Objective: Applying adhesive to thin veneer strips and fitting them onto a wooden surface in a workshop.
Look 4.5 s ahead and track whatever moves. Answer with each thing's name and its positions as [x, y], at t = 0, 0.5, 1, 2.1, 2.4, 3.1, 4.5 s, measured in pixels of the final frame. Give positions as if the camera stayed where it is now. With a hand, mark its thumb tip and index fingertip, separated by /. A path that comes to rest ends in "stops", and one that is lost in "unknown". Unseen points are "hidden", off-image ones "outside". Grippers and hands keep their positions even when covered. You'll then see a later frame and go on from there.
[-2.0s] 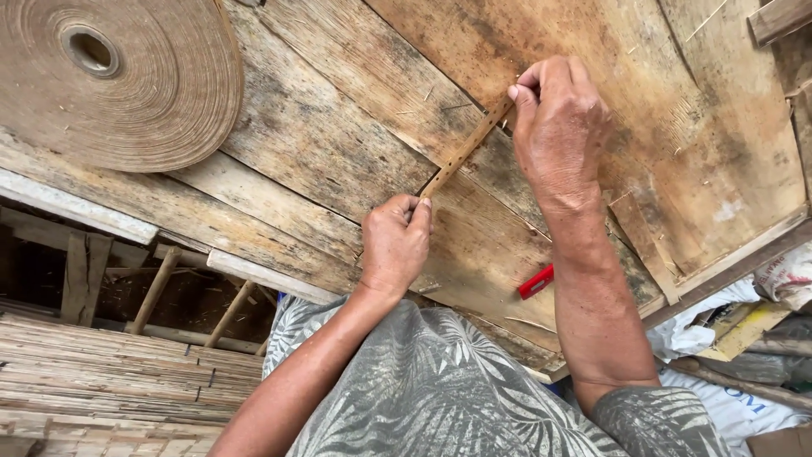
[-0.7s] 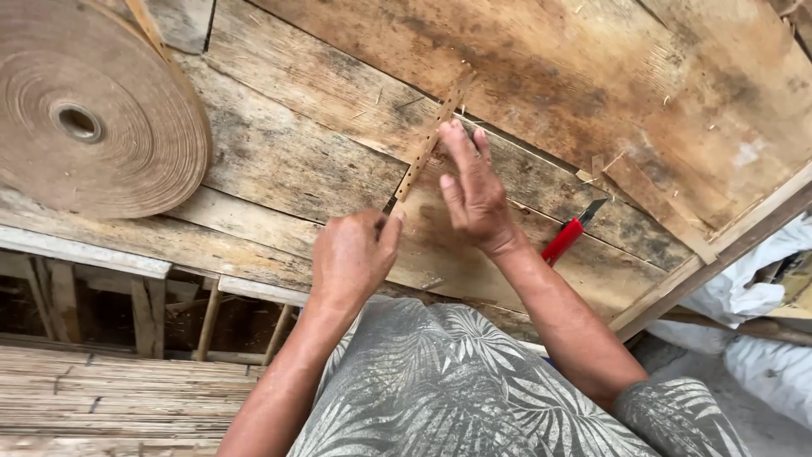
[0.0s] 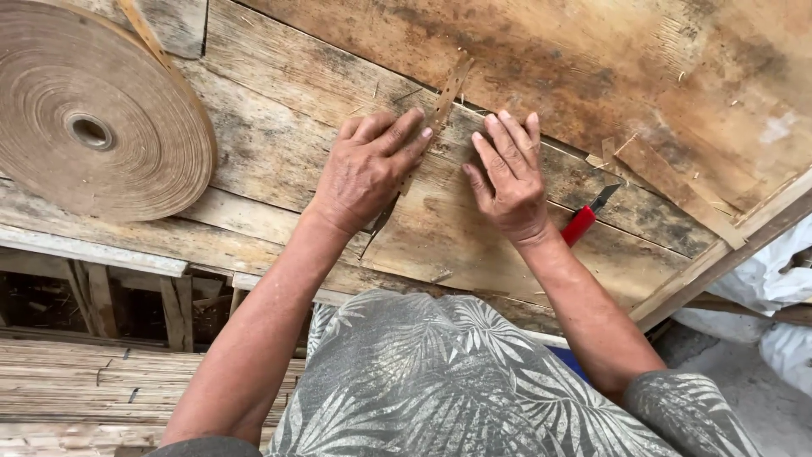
perforated brown tape strip: [438, 122] [442, 116] [439, 114] [424, 152] hidden hidden hidden
left hand: [422, 154]/[429, 138] [429, 157]/[435, 132] [428, 156]/[433, 135] [445, 123]/[461, 92] [447, 127]/[462, 94] [437, 140]/[464, 93] [420, 60]/[444, 35]
right hand: [461, 164]/[474, 136] [475, 146]/[485, 123] [481, 128]/[491, 121] [478, 158]/[479, 128] [392, 199]/[425, 152] [359, 199]/[412, 159] [407, 126]/[452, 85]

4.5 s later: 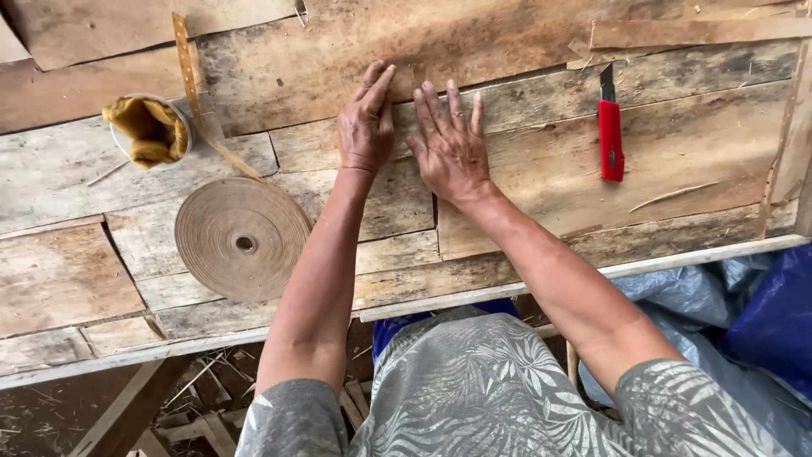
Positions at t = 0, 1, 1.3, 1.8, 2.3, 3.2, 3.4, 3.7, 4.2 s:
left hand: [389, 93]/[392, 69] [425, 110]/[419, 82] [431, 125]/[419, 89] [422, 186]/[430, 156] [393, 280]/[379, 261] [345, 318]/[343, 302] [249, 313]/[243, 301] [217, 237]/[195, 222] [235, 160]/[213, 163]
right hand: [406, 138]/[416, 92] [412, 198]/[426, 151] [434, 223]/[436, 184] [452, 238]/[457, 203] [516, 229]/[505, 226] [547, 255]/[552, 251] [583, 275]/[594, 274] [432, 333]/[430, 317] [376, 226]/[373, 220]

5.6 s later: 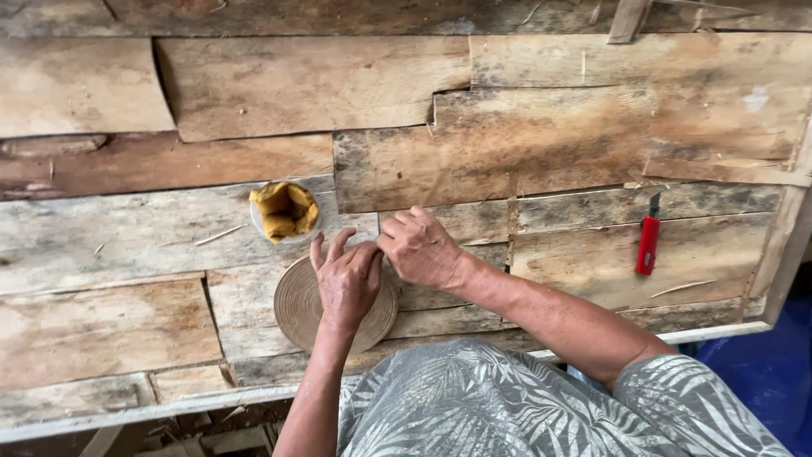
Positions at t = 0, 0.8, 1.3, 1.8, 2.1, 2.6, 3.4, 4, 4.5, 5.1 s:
perforated brown tape strip: [419, 193] [405, 206] [333, 240] [321, 267] [329, 261] [341, 251] [318, 250] [282, 219] [301, 219] [393, 165]
left hand: [379, 253]/[379, 249] [371, 264]/[366, 232] [276, 225]/[215, 190] [269, 228]/[224, 181] [294, 228]/[242, 176] [296, 224]/[242, 169] [293, 212]/[244, 168] [284, 202]/[232, 163] [292, 211]/[217, 166] [266, 225]/[231, 186]
right hand: [389, 248]/[390, 247] [392, 203]/[387, 198] [283, 215]/[273, 209] [280, 210]/[278, 212] [289, 195]/[287, 201] [286, 194]/[291, 204] [279, 197]/[285, 202] [264, 185]/[293, 202] [273, 161]/[286, 177] unknown

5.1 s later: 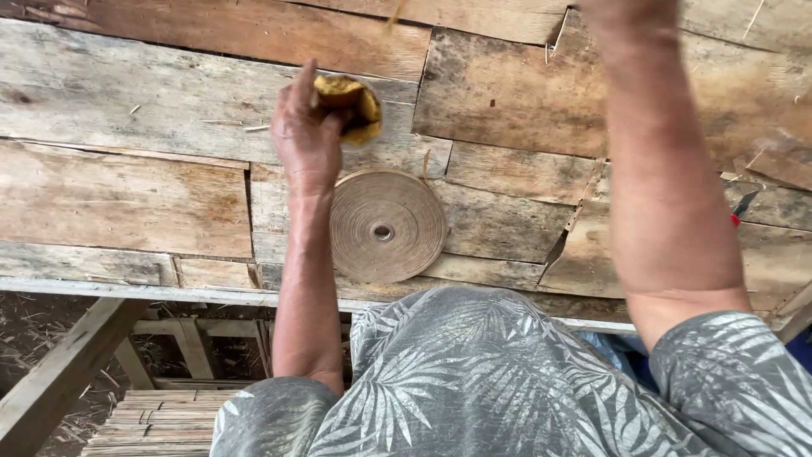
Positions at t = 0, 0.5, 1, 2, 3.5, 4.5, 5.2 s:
large roll of brown paper tape: [383, 230] [383, 230] [355, 264] stops
perforated brown tape strip: [527, 82] [727, 26] [614, 84] [495, 144] [471, 172] [468, 164] [468, 163]
plastic cup with yellow sponge: [346, 109] [287, 128] stops
left hand: [338, 124]/[312, 65] [446, 204]/[417, 159] [399, 229]/[382, 207] [354, 197]/[329, 176] [360, 221]/[339, 207] [286, 202]/[253, 187] [262, 190]/[256, 189]

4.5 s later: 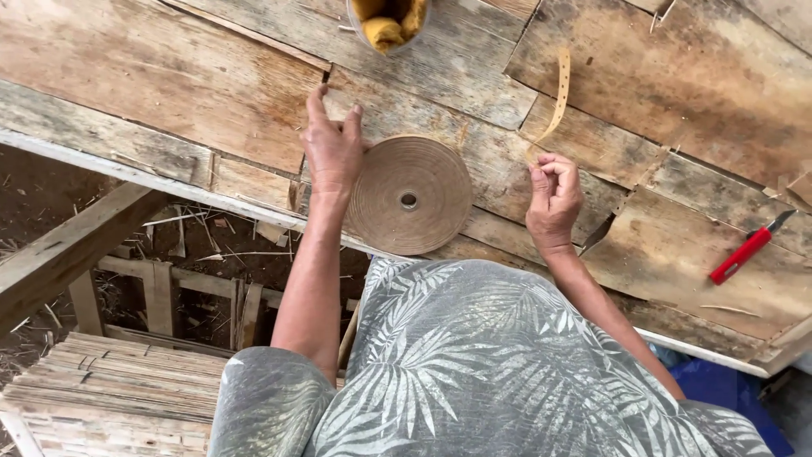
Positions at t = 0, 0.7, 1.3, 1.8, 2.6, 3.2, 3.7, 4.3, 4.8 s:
large roll of brown paper tape: [407, 198] [407, 198] [407, 198] [410, 198] [437, 223] stops
perforated brown tape strip: [560, 107] [557, 107] [560, 104] [565, 109] [630, 178] [624, 179] [614, 174] [658, 186] [744, 327]
left hand: [358, 111]/[327, 86] [330, 97]/[325, 93] [332, 97]/[325, 94] [459, 195]/[459, 153] [556, 228]/[581, 201] [584, 223]/[585, 184] [598, 264]/[613, 246] [627, 265]/[626, 249] [700, 348]/[699, 314]
right hand: [538, 164]/[543, 173] [535, 166]/[538, 169] [541, 161]/[543, 164] [553, 162]/[555, 162] [673, 217]/[678, 221] [648, 219]/[649, 220] [647, 211]/[645, 211] [690, 219]/[690, 221] [780, 314]/[778, 313]

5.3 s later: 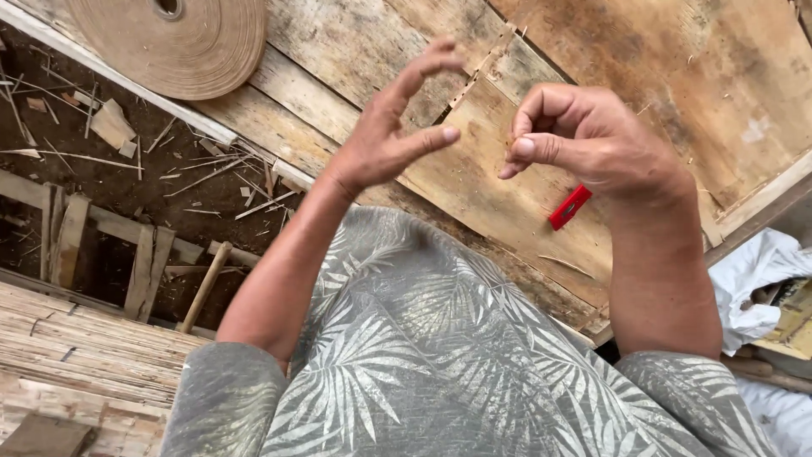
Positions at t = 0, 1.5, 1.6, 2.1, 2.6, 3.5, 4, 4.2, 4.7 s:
perforated brown tape strip: [510, 147] [454, 139] [448, 125] [438, 132] [436, 121] [428, 126] [426, 132] [425, 131] [429, 124]
left hand: [460, 131]/[465, 66] [396, 172]/[398, 173] [390, 172]/[392, 171] [403, 188]/[396, 174] [405, 172]/[400, 174] [399, 173]/[394, 175] [405, 177]/[397, 179] [404, 175]/[397, 177] [398, 176]/[394, 172]
right hand: [517, 151]/[515, 146] [512, 96]/[518, 99] [510, 89]/[516, 92] [483, 87]/[484, 88] [481, 69]/[484, 72] [464, 74]/[490, 55] [453, 79]/[468, 77] [450, 78]/[468, 76] [425, 128]/[451, 110]

